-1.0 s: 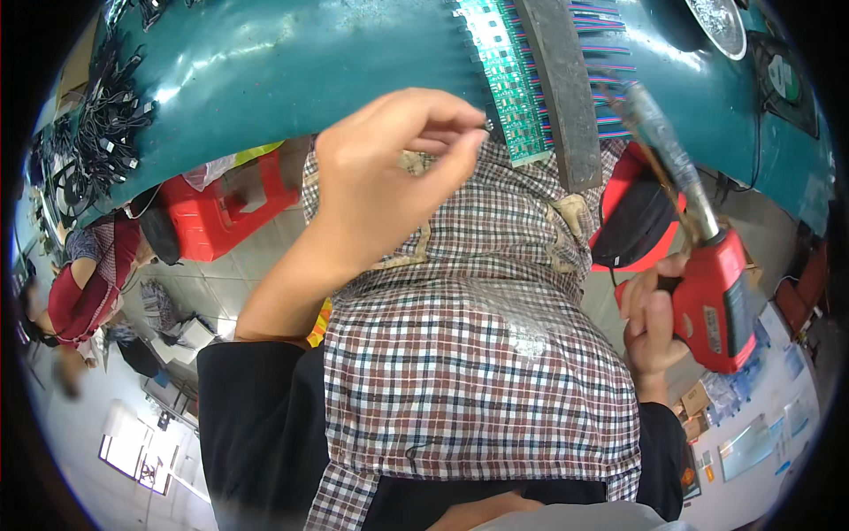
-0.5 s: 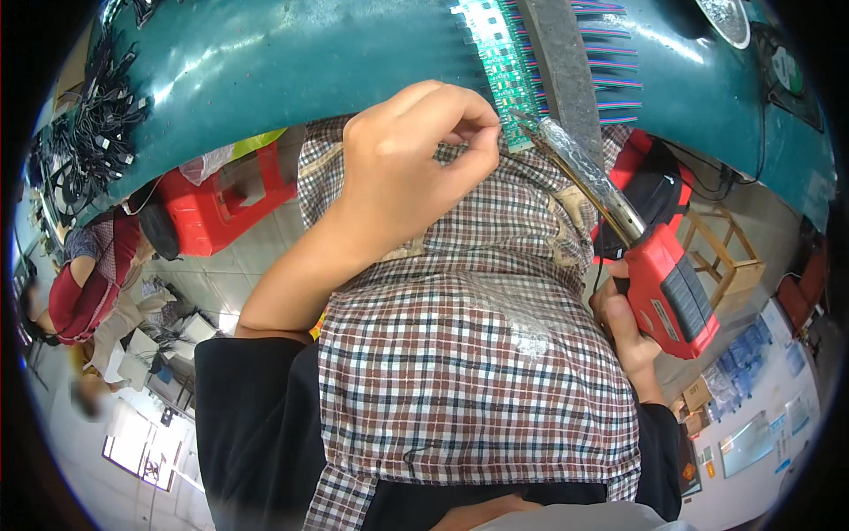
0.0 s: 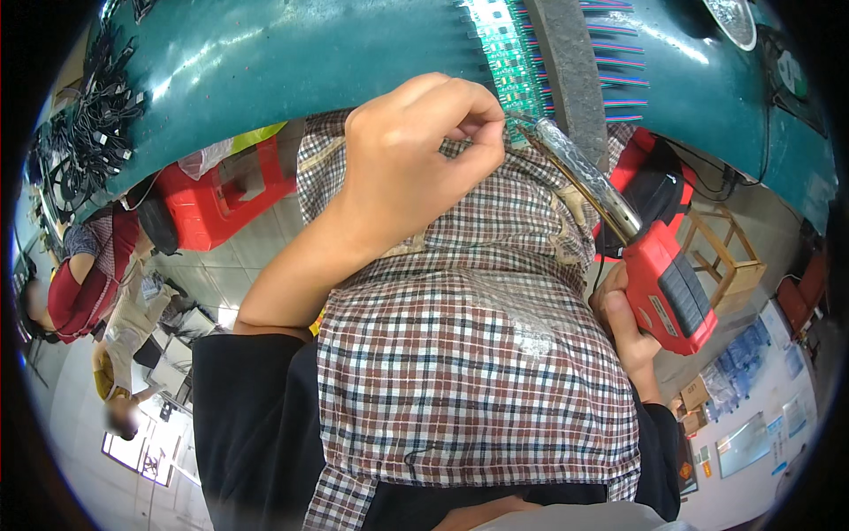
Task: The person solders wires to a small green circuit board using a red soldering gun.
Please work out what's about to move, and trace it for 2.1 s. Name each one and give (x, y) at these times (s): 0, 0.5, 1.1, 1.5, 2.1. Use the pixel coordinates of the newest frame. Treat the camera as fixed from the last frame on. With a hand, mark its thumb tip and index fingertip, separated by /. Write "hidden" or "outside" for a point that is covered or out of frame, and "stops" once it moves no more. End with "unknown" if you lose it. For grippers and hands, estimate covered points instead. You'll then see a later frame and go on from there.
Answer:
red soldering gun: (647, 255) (653, 261) (655, 264) (659, 263) (676, 261)
right hand: (602, 296)/(608, 287) (606, 299)/(610, 285) (604, 301)/(609, 289) (608, 299)/(617, 290) (621, 293)/(622, 291)

